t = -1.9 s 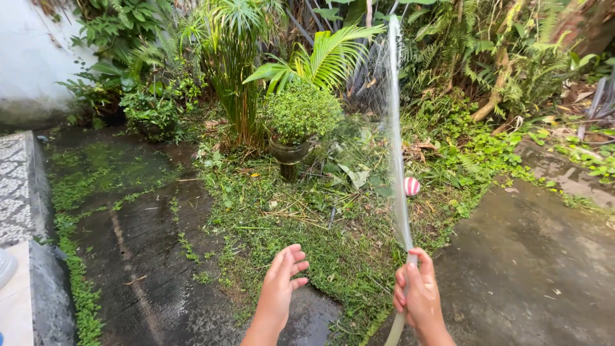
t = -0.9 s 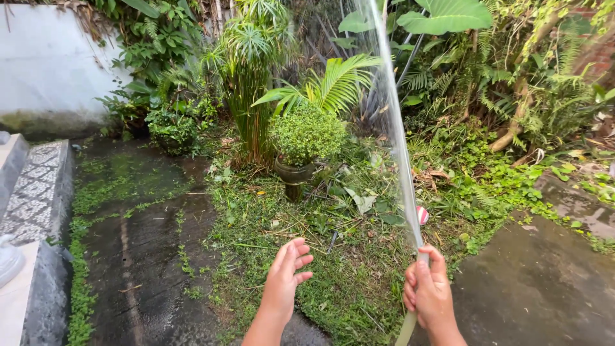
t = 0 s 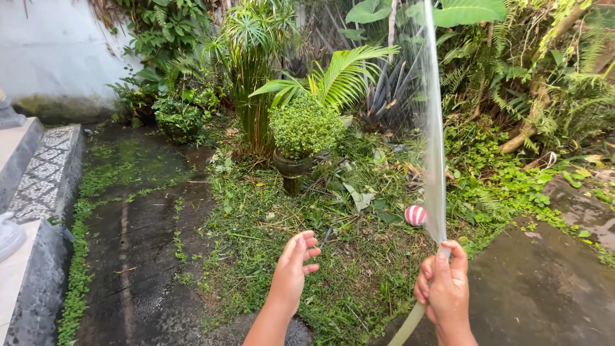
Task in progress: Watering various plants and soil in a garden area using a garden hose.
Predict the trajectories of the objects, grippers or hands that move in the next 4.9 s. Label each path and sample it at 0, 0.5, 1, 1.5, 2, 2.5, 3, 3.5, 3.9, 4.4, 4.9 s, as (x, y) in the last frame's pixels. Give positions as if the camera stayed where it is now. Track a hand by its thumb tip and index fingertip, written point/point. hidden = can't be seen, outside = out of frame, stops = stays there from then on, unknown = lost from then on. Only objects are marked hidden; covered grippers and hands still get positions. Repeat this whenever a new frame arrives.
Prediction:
pale green garden hose: (419, 309) (429, 312) (426, 311) (410, 275) (432, 256) (408, 291) (400, 302) (379, 310) (370, 307) (363, 311) (352, 313)
left hand: (299, 239)/(312, 233) (316, 235)/(329, 231) (347, 222)/(356, 218) (362, 187)/(367, 181) (327, 159)/(339, 157) (308, 188)/(328, 187) (296, 203)/(314, 201) (290, 211)/(310, 211) (281, 211)/(300, 210) (276, 214)/(295, 214) (267, 220)/(286, 218)
right hand: (442, 255)/(442, 245) (452, 257)/(453, 245) (454, 247)/(454, 238) (435, 177)/(435, 170) (461, 160)/(460, 155) (433, 231)/(434, 223) (426, 247)/(428, 237) (397, 255)/(398, 245) (385, 253)/(386, 242) (372, 254)/(372, 245) (355, 258)/(354, 248)

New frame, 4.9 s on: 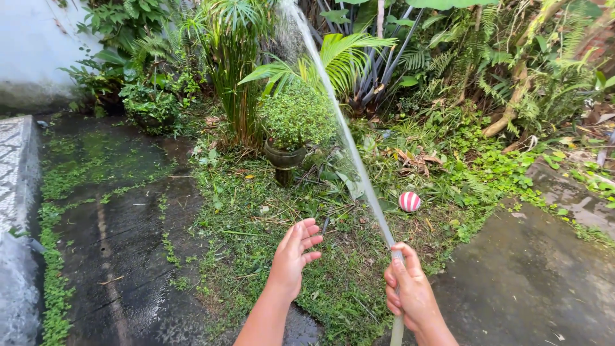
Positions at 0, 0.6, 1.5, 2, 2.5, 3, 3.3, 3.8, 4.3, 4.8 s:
pale green garden hose: (398, 319) (379, 318) (359, 320) (354, 331) (361, 334) (358, 334) (357, 335) (358, 336) (360, 336) (364, 335)
left hand: (297, 226)/(313, 222) (283, 234)/(298, 229) (263, 252)/(278, 247) (263, 254)/(279, 248) (275, 253)/(290, 248) (274, 252)/(290, 247) (274, 250)/(290, 246) (276, 251)/(292, 247) stops
right hand: (395, 260)/(391, 249) (370, 261)/(366, 252) (347, 266)/(343, 257) (344, 278)/(341, 273) (354, 279)/(351, 270) (352, 279)/(348, 271) (351, 279)/(347, 272) (353, 281)/(349, 274) (355, 281)/(352, 274) (362, 281)/(359, 273)

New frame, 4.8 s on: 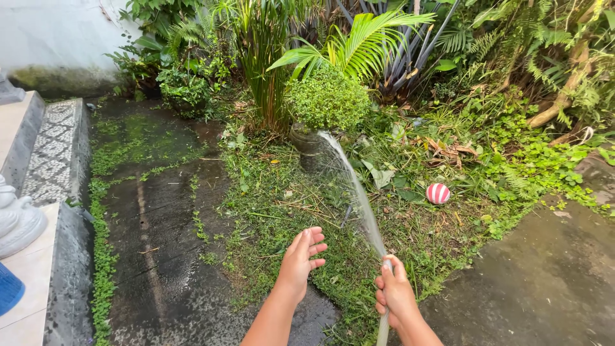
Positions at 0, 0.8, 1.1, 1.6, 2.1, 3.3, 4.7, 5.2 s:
pale green garden hose: (384, 318) (365, 312) (347, 304) (331, 300) (336, 305) (336, 296) (334, 308) (338, 319)
left hand: (305, 231)/(320, 229) (356, 275)/(360, 270) (355, 260)/(355, 243) (334, 259)/(332, 232) (337, 262)/(331, 245) (336, 266)/(329, 249) (326, 264)/(318, 247) (329, 264)/(319, 247)
right hand: (385, 266)/(382, 258) (365, 259)/(365, 248) (349, 247)/(351, 231) (376, 249)/(375, 244) (353, 258)/(342, 254) (343, 263)/(326, 275) (335, 260)/(322, 277) (337, 260)/(324, 275)

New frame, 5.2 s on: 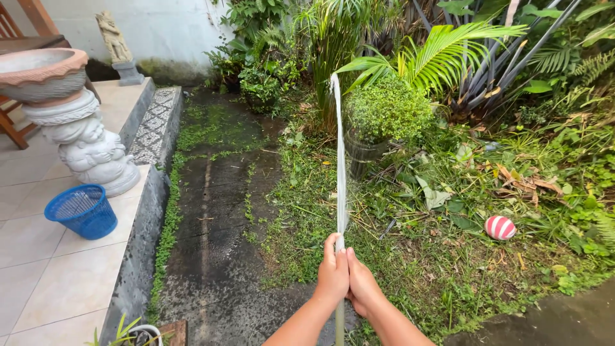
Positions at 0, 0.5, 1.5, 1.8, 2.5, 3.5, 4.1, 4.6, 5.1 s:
right hand: (351, 250)/(336, 262) (350, 251)/(335, 264) (346, 255)/(334, 273) (344, 256)/(331, 270) (339, 259)/(327, 272) (347, 258)/(334, 270) (348, 256)/(334, 262) (346, 256)/(333, 260) (350, 251)/(336, 253)

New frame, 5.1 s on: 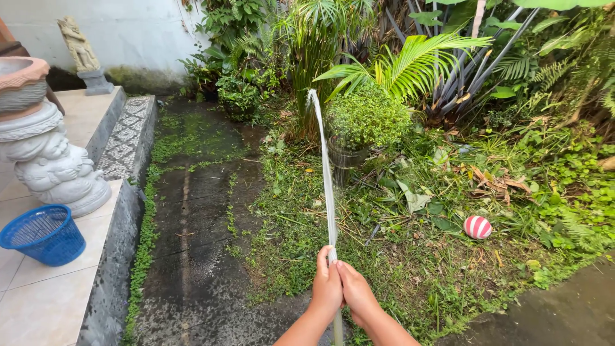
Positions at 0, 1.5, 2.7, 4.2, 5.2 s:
pale green garden hose: (337, 312) (354, 322) (381, 294) (385, 315) (381, 303)
left hand: (334, 262)/(331, 247) (360, 255)/(358, 240) (394, 208)/(396, 194) (294, 222)/(295, 209) (250, 230)/(257, 217)
right hand: (340, 263)/(326, 266) (367, 257)/(351, 262) (401, 217)/(389, 217) (382, 261)/(380, 251) (377, 244)/(371, 235)

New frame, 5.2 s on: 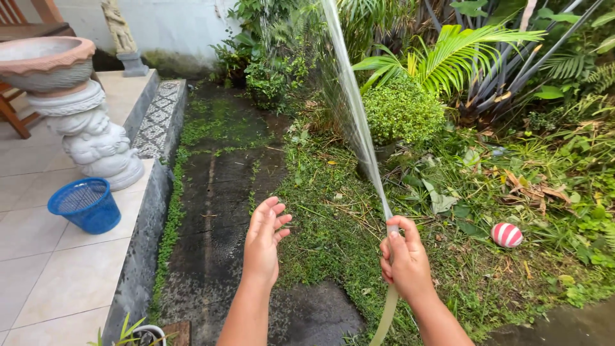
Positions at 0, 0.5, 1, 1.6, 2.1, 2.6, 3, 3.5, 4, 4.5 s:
pale green garden hose: (392, 291) (393, 288) (400, 291) (414, 295) (433, 304) (466, 327) outside outside outside outside
left hand: (269, 210)/(276, 198) (262, 215)/(268, 203) (286, 208)/(292, 196) (326, 202)/(334, 193) (352, 209)/(361, 201) (385, 218)/(395, 212) (417, 225)/(427, 219) (435, 239)/(446, 233) (445, 251)/(458, 246) (452, 257)/(465, 253)
right hand: (392, 234)/(387, 225) (400, 229)/(396, 220) (418, 228)/(415, 220) (440, 235)/(439, 226) (473, 250)/(471, 240) (519, 278)/(520, 266) (563, 302)/(563, 289) (586, 328)/(590, 315) outside/(613, 342) outside

